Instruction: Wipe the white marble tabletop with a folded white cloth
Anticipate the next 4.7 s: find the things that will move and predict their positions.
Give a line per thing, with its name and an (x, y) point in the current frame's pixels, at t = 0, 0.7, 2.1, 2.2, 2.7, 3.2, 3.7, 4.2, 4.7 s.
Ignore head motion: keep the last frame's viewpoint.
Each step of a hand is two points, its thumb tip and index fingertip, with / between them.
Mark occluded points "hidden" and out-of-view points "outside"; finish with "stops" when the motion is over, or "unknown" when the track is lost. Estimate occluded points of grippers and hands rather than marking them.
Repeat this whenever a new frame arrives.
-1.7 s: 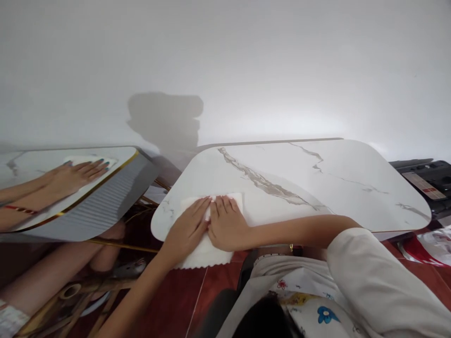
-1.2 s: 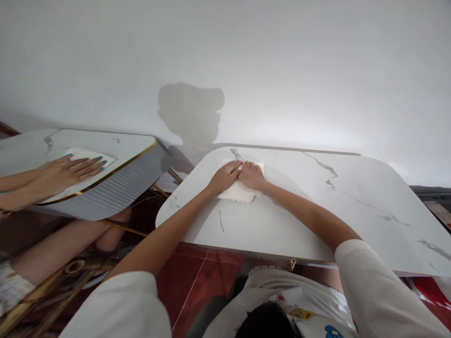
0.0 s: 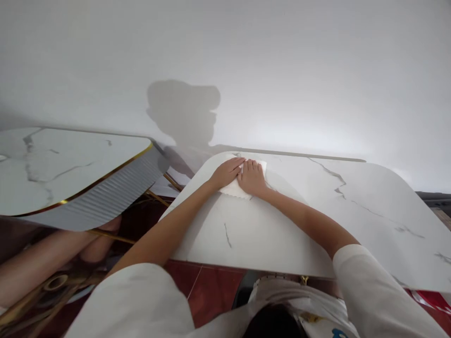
folded white cloth: (241, 179) (238, 254) (259, 159) (260, 160) (250, 194) (259, 249) (274, 189) (274, 160) (277, 167)
left hand: (240, 167)/(247, 160) (237, 236)/(244, 215) (259, 150)/(263, 149) (259, 152)/(264, 150) (250, 182)/(255, 173) (260, 234)/(263, 212) (275, 179)/(280, 174) (273, 150)/(277, 151) (275, 159)/(279, 154)
right hand: (239, 172)/(246, 160) (239, 250)/(242, 220) (262, 152)/(264, 151) (262, 154)/(264, 149) (250, 188)/(257, 173) (262, 245)/(266, 217) (277, 184)/(278, 171) (278, 152)/(277, 152) (280, 161)/(281, 153)

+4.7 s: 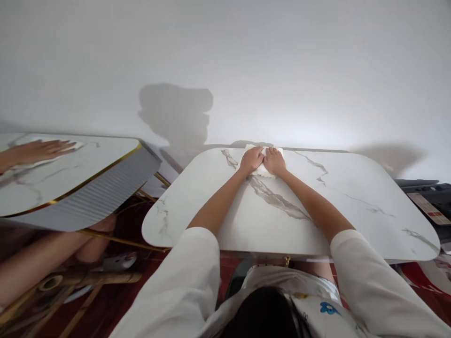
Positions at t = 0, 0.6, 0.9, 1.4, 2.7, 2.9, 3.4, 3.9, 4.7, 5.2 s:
folded white cloth: (263, 161) (267, 226) (288, 235) (283, 171) (283, 180) (283, 198) (293, 236) (301, 173) (296, 158) (297, 199)
left hand: (261, 154)/(265, 149) (265, 214)/(267, 198) (285, 223)/(287, 202) (279, 163)/(285, 159) (282, 171)/(287, 166) (283, 189)/(288, 180) (295, 226)/(300, 203) (299, 164)/(303, 163) (296, 151)/(300, 151) (297, 192)/(300, 180)
right hand: (265, 156)/(267, 148) (270, 218)/(269, 199) (292, 225)/(289, 205) (285, 166)/(284, 156) (287, 174)/(287, 164) (287, 193)/(288, 180) (301, 228)/(297, 206) (303, 168)/(301, 158) (300, 153)/(297, 149) (302, 194)/(300, 180)

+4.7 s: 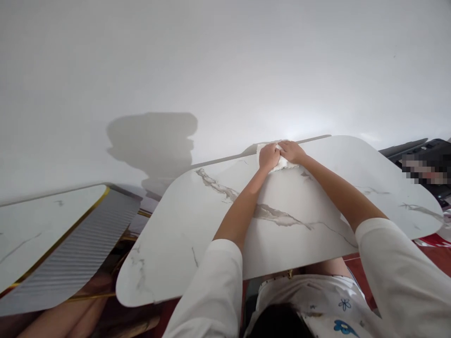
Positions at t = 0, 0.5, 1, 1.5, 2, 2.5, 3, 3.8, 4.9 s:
folded white cloth: (278, 156) (287, 202) (314, 239) (286, 160) (285, 149) (289, 161) (302, 224) (313, 171) (302, 159)
left hand: (276, 149)/(280, 147) (284, 195)/(285, 181) (314, 229)/(303, 200) (282, 152)/(280, 144) (283, 143)/(285, 140) (287, 158)/(288, 152) (303, 216)/(299, 193) (311, 164)/(309, 152) (302, 154)/(303, 147)
right hand: (281, 150)/(278, 146) (290, 195)/(285, 180) (314, 224)/(304, 201) (289, 154)/(285, 145) (287, 143)/(284, 139) (292, 157)/(287, 149) (305, 216)/(295, 195) (313, 164)/(304, 155) (306, 154)/(300, 146)

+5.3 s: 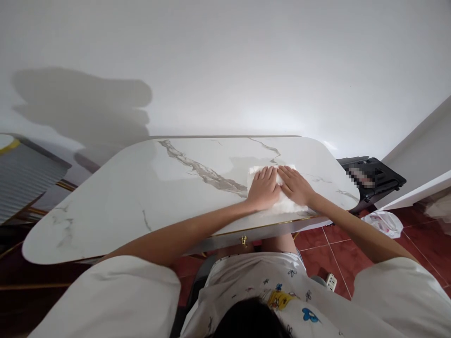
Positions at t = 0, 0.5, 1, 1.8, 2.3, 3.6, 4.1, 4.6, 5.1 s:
folded white cloth: (276, 191) (306, 202) (289, 155) (284, 146) (290, 176) (291, 144) (291, 144) (296, 170) (323, 199)
left hand: (276, 183)/(276, 169) (310, 191)/(303, 175) (290, 145)/(293, 146) (284, 139)/(286, 137) (291, 167)/(292, 156) (293, 136)/(292, 136) (293, 136)/(293, 137) (297, 160)/(299, 153) (326, 188)/(323, 174)
right hand: (280, 183)/(276, 169) (309, 192)/(301, 175) (292, 149)/(289, 143) (285, 141)/(283, 135) (293, 169)/(289, 156) (296, 137)/(292, 134) (295, 136)/(292, 134) (301, 159)/(298, 152) (328, 187)/(320, 173)

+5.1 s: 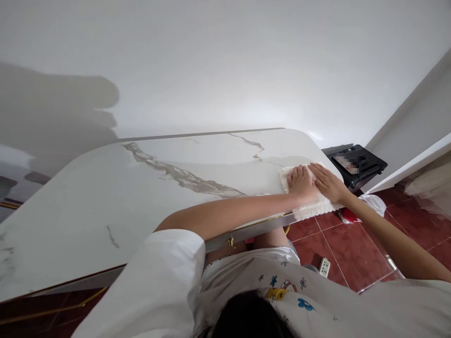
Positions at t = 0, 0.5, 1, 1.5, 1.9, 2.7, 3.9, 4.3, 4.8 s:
folded white cloth: (310, 192) (311, 162) (288, 140) (213, 148) (145, 151) (30, 240) (134, 165) (144, 151) (132, 166)
left hand: (312, 180)/(308, 166) (315, 153)/(311, 147) (289, 133)/(288, 129) (208, 141)/(213, 132) (135, 140)/(147, 132) (17, 225)/(40, 200) (129, 153)/(138, 144) (138, 140)/(149, 134) (127, 155)/(137, 145)
right hand: (313, 179)/(306, 166) (315, 155)/(308, 147) (290, 134)/(287, 129) (211, 142)/(213, 136) (137, 143)/(146, 135) (4, 234)/(41, 198) (129, 154)/(140, 144) (138, 139)/(148, 135) (125, 157)/(138, 145)

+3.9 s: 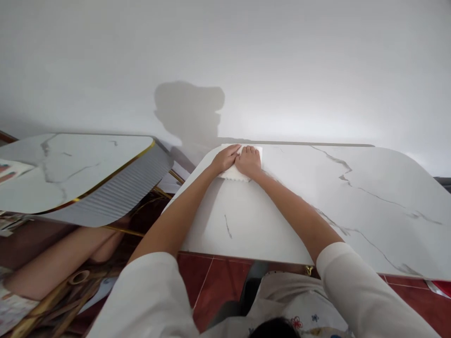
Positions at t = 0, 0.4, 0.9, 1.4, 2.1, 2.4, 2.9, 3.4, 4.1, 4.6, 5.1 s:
folded white cloth: (239, 163) (244, 152) (237, 164) (214, 214) (255, 180) (261, 158) (262, 150) (260, 165) (263, 235) (281, 187) (277, 152)
left hand: (239, 154)/(243, 146) (242, 143)/(248, 138) (237, 155)/(242, 147) (215, 202)/(223, 184) (255, 170)/(259, 162) (260, 148)/(264, 143) (261, 140)/(266, 144) (260, 155)/(265, 152) (261, 220)/(268, 198) (283, 177)/(287, 173) (278, 144)/(281, 144)
right hand: (240, 155)/(245, 147) (244, 143)/(249, 140) (237, 157)/(244, 148) (215, 207)/(225, 187) (258, 173)/(258, 163) (263, 151)/(266, 142) (264, 142)/(267, 143) (263, 159)/(266, 150) (264, 231)/(267, 204) (285, 181)/(285, 168) (279, 146)/(280, 143)

